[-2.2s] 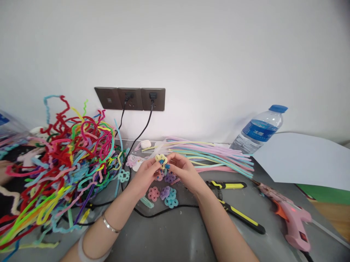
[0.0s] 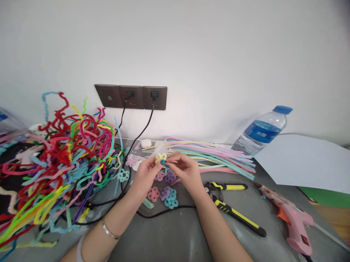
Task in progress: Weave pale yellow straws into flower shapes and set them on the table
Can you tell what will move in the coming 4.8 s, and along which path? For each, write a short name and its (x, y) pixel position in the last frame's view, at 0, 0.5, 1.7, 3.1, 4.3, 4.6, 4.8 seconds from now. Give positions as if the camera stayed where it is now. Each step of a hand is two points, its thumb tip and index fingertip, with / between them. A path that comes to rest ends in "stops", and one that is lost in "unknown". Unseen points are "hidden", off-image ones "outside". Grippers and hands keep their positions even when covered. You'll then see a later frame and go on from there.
pale yellow pipe-cleaner flower: (161, 159) (164, 159) (165, 165) (166, 168) (166, 161) stops
left hand: (167, 160)/(164, 165) (166, 160)/(165, 160) (162, 160)/(162, 158) (164, 167)/(165, 164) (159, 157)/(160, 152) (163, 161)/(161, 162) (161, 159)/(161, 160)

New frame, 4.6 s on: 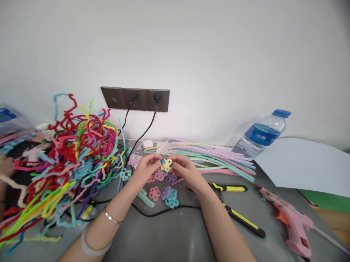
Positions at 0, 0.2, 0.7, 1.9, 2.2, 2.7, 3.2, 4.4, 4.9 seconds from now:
left hand: (164, 161)/(163, 162) (163, 159)/(162, 160) (166, 167)/(166, 167) (166, 161)/(165, 158) (167, 166)/(166, 163) (168, 168)/(165, 165) (167, 162)/(162, 162) stops

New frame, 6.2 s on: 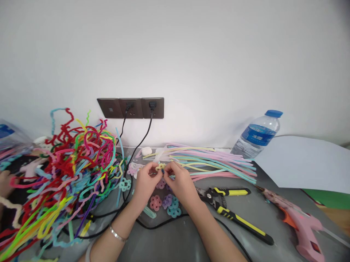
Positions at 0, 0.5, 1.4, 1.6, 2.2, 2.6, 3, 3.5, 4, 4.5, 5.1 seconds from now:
pale yellow pipe-cleaner flower: (161, 167) (160, 166) (159, 166) (159, 166) (164, 174) (163, 172) (162, 168) (162, 169) (165, 166) (164, 168) (165, 170)
left hand: (162, 171)/(161, 170) (161, 170)/(159, 171) (160, 170)/(160, 170) (161, 169)/(162, 170) (165, 172)/(168, 176) (166, 173)/(166, 176) (164, 168)/(166, 168) (163, 169)/(165, 171) (160, 166)/(163, 162) (162, 168)/(162, 165) (164, 170)/(163, 170)
right hand: (167, 172)/(166, 175) (167, 170)/(165, 172) (166, 171)/(163, 174) (165, 171)/(163, 173) (165, 172)/(169, 170) (167, 167)/(168, 170) (168, 164)/(168, 166) (167, 166)/(169, 172) (168, 165)/(172, 169) (165, 170)/(167, 172) (168, 166)/(168, 171)

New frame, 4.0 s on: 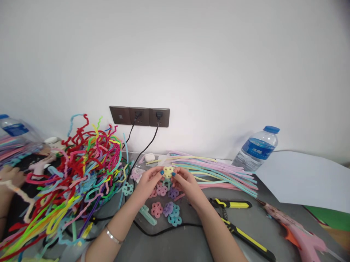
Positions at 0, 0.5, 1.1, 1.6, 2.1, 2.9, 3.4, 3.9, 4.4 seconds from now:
pale yellow pipe-cleaner flower: (168, 172) (167, 174) (169, 176) (168, 176) (167, 175) (166, 181) (165, 175) stops
left hand: (164, 172)/(167, 169) (165, 174)/(165, 171) (168, 177)/(166, 176) (165, 173)/(167, 172) (169, 175)/(167, 175) (168, 181)/(166, 183) (168, 175)/(166, 176) stops
right hand: (172, 172)/(174, 176) (168, 176)/(170, 179) (171, 173)/(171, 178) (172, 172)/(172, 177) (170, 175)/(171, 177) (167, 176)/(168, 179) (169, 175)/(170, 179) stops

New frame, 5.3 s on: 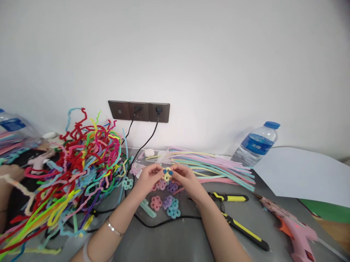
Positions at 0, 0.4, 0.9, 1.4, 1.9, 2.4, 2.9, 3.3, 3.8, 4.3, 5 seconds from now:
pale yellow pipe-cleaner flower: (167, 174) (170, 171) (169, 169) (169, 170) (168, 171) (166, 170) (168, 173) (169, 176) (168, 172) (167, 166) (166, 171)
left hand: (168, 170)/(164, 175) (164, 165)/(163, 164) (167, 169)/(166, 172) (167, 170)/(167, 172) (170, 172)/(168, 173) (168, 170)/(165, 172) (171, 174)/(169, 172) (173, 179)/(170, 177) (170, 174)/(167, 173) (165, 165)/(168, 167) (166, 169)/(166, 159)

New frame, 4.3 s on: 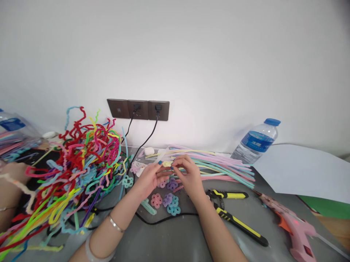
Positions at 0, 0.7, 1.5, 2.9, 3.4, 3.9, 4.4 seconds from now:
pale yellow pipe-cleaner flower: (167, 164) (165, 169) (167, 165) (169, 167) (169, 173) (168, 177) (167, 171)
left hand: (165, 163)/(168, 165) (165, 167)/(166, 157) (166, 165)/(165, 164) (167, 170)/(163, 164) (169, 172)/(162, 169) (168, 175)/(158, 170) (167, 168)/(157, 166)
right hand: (173, 165)/(172, 167) (170, 166)/(171, 166) (170, 166)/(173, 165) (170, 166)/(172, 169) (169, 168)/(172, 172) (166, 171)/(172, 177) (169, 168)/(173, 173)

